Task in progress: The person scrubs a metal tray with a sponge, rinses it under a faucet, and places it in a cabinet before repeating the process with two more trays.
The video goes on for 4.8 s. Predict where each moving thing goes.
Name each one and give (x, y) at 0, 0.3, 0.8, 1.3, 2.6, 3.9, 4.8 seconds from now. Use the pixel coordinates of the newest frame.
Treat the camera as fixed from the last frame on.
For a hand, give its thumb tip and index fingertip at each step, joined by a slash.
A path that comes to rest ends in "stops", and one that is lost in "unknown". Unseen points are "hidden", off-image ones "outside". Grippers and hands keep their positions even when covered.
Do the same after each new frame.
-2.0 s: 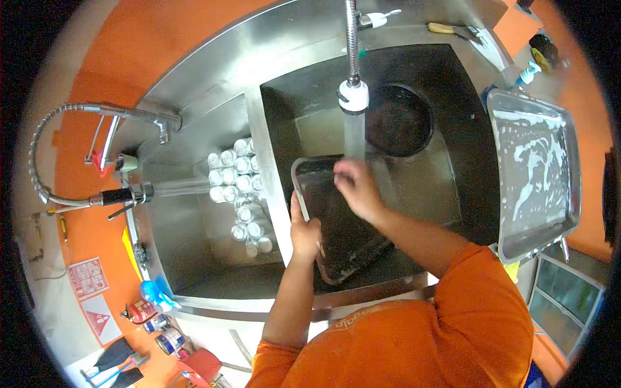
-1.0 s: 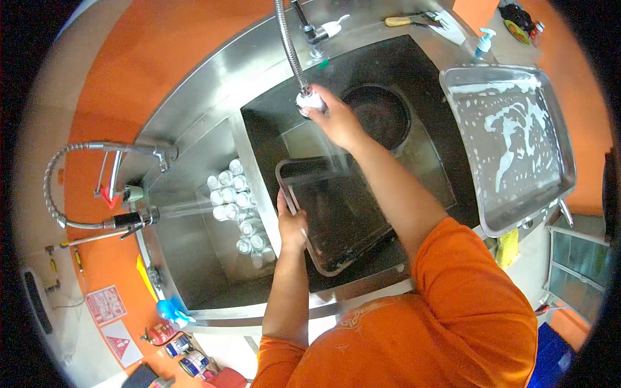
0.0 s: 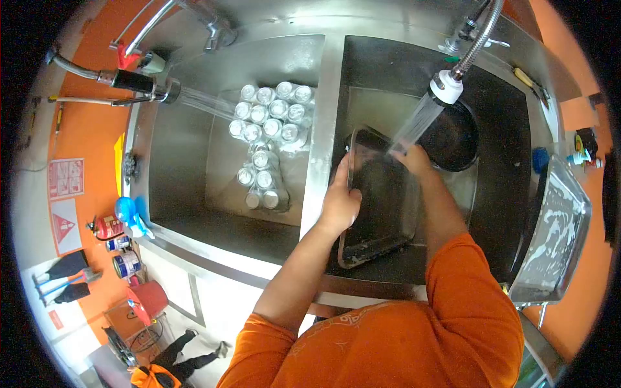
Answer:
rectangular stainless steel tray: (378, 198) (377, 198) (377, 199) (386, 188) (391, 187) (384, 180) (385, 181)
left hand: (352, 193)/(347, 153) (352, 193)/(346, 154) (353, 195)/(347, 156) (361, 177)/(359, 133) (369, 164)/(363, 124) (358, 165)/(352, 128) (362, 166)/(353, 129)
right hand: (394, 154)/(399, 140) (391, 155)/(398, 144) (392, 151)/(396, 141) (465, 97)/(470, 65) (368, 172)/(371, 170) (379, 196)/(381, 194) (382, 196)/(384, 196)

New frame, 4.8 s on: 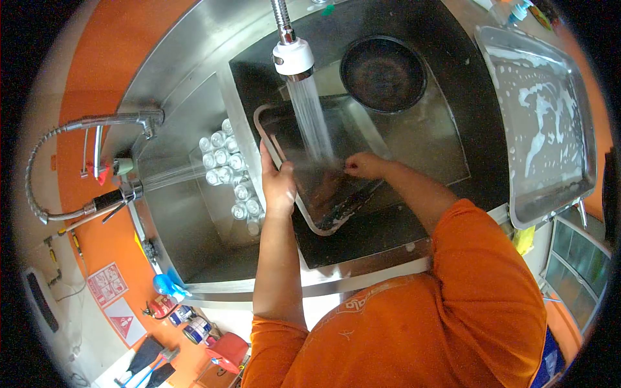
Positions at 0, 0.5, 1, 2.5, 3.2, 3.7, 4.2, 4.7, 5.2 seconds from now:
rectangular stainless steel tray: (320, 163) (324, 160) (325, 161) (327, 166) (327, 163) (328, 166) (357, 181) (358, 162) (347, 155)
flexible faucet with white spray head: (293, 58) (293, 58) (293, 58) (284, 61) (325, 72) (315, 62) (315, 62) (315, 62) (295, 55)
left hand: (289, 164)/(266, 138) (290, 163)/(267, 137) (289, 163)/(264, 137) (289, 158)/(269, 138) (288, 157)/(267, 137) (304, 168)/(274, 147) (352, 159)/(342, 163) (332, 148)/(323, 150) (325, 119)/(316, 122)
right hand: (348, 171)/(352, 168) (312, 180)/(312, 152) (306, 182)/(310, 149) (272, 35)/(276, 29) (306, 42)/(302, 30) (333, 187)/(330, 174) (377, 185)/(379, 173) (349, 81)/(364, 45) (282, 75)/(304, 35)

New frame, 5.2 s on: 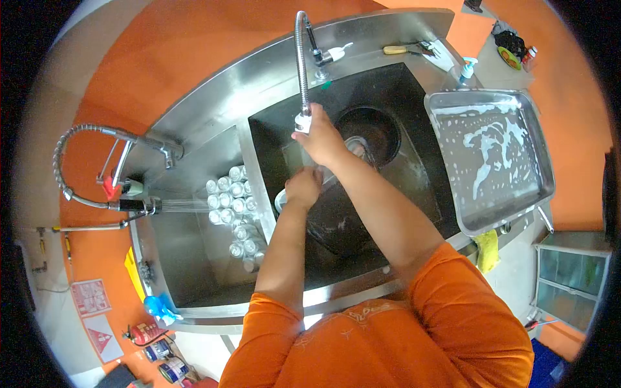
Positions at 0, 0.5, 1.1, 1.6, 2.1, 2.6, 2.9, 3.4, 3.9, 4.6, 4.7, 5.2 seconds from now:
rectangular stainless steel tray: (335, 199) (335, 200) (333, 203) (329, 206) (319, 204) (293, 201) (295, 197) (293, 199) (293, 208) stops
flexible faucet with white spray head: (304, 122) (325, 120) (302, 127) (304, 128) (315, 127) stops
left hand: (320, 171)/(312, 174) (315, 168)/(308, 167) (321, 174)/(316, 168) (302, 189)/(301, 190) (287, 218)/(293, 221) (279, 216)/(283, 214) (277, 218)/(281, 216) (277, 220)/(281, 220) (275, 230)/(279, 230) (275, 234)/(280, 236) (276, 234)/(281, 235) (286, 235)/(290, 233)
right hand: (295, 135)/(311, 108) (321, 133)/(327, 107) (292, 137)/(310, 110) (290, 141)/(308, 113) (307, 142)/(320, 110) (334, 213)/(340, 214) (336, 213)/(338, 213) (331, 207)/(337, 208) (322, 208)/(326, 211) (325, 209)/(331, 211) (325, 202)/(329, 204) (300, 199)/(309, 186)

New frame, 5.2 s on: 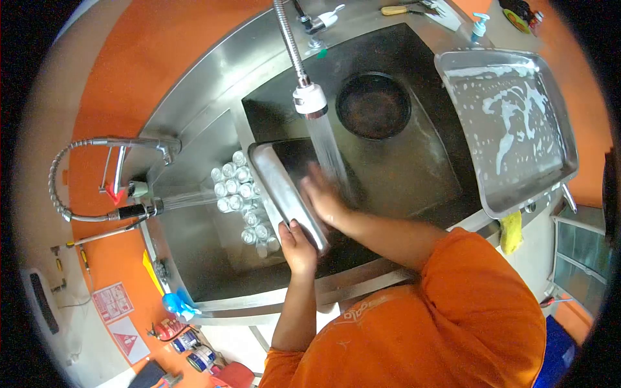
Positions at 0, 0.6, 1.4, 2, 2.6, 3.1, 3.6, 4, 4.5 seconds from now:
rectangular stainless steel tray: (299, 192) (310, 211) (297, 178) (321, 162) (330, 160) (343, 194) (340, 209) (342, 212) (338, 165)
flexible faucet with white spray head: (310, 100) (295, 99) (298, 98) (281, 101) (304, 97) (310, 95) (309, 87) (315, 88) (315, 88)
left hand: (292, 223)/(296, 220) (290, 238)/(295, 237) (284, 174)/(286, 171) (302, 117)/(285, 107) (343, 182)/(318, 176) (362, 237)/(348, 225) (359, 261)/(353, 255) (365, 268)/(363, 260) (344, 245)/(345, 237)
right hand: (304, 181)/(314, 166) (284, 112)/(292, 89) (290, 110)/(301, 84) (275, 115)/(288, 89) (293, 112)/(302, 85) (300, 109)/(309, 87) (302, 105)/(309, 71) (349, 126)/(353, 92) (401, 141)/(407, 137)

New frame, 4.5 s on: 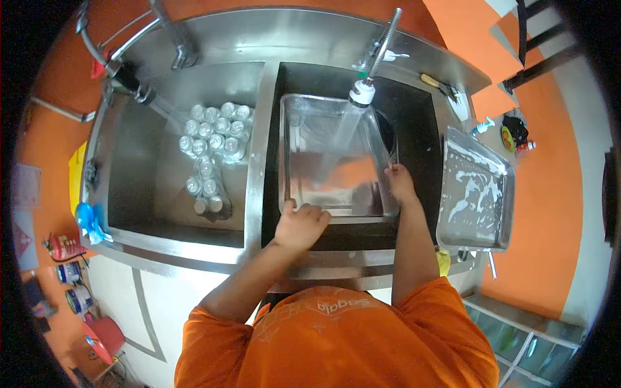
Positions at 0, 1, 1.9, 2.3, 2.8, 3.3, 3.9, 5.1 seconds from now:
rectangular stainless steel tray: (336, 158) (291, 114) (307, 108) (317, 108) (318, 110) (337, 105) (345, 128) (382, 154)
left hand: (317, 223)/(320, 217) (271, 175)/(265, 152) (303, 184)/(294, 153) (318, 188)/(307, 153) (315, 185)/(304, 153) (321, 187)/(308, 151) (349, 169)/(333, 137) (349, 134)/(340, 114)
right hand: (386, 169)/(390, 169) (339, 130)/(334, 130) (326, 157)/(358, 139) (332, 158)/(359, 141) (337, 159)/(365, 143) (318, 163)/(338, 150) (357, 198)/(362, 191) (428, 190)/(416, 184)

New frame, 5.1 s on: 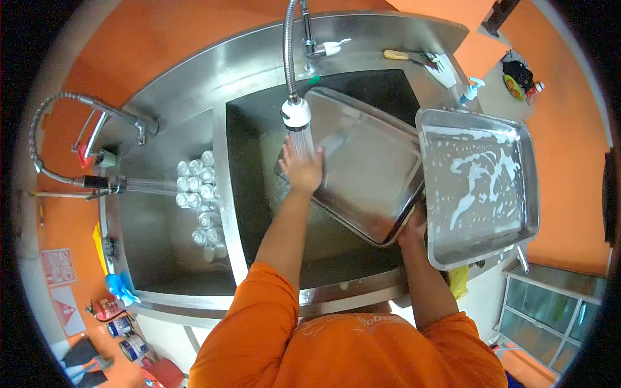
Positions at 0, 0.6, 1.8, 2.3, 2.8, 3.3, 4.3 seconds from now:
rectangular stainless steel tray: (357, 165) (338, 163) (303, 184) (349, 176) (367, 186) (369, 190) (358, 191)
left hand: (318, 152)/(301, 135) (262, 149)/(262, 152) (234, 189)/(236, 172) (269, 170)/(276, 169) (299, 174)/(309, 177) (300, 176)/(301, 173) (284, 192)/(290, 197)
right hand: (421, 193)/(407, 187) (426, 177)/(419, 177) (376, 175)/(369, 182) (448, 198)/(434, 197) (460, 217)/(446, 216) (461, 218)/(449, 218) (447, 201)/(437, 202)

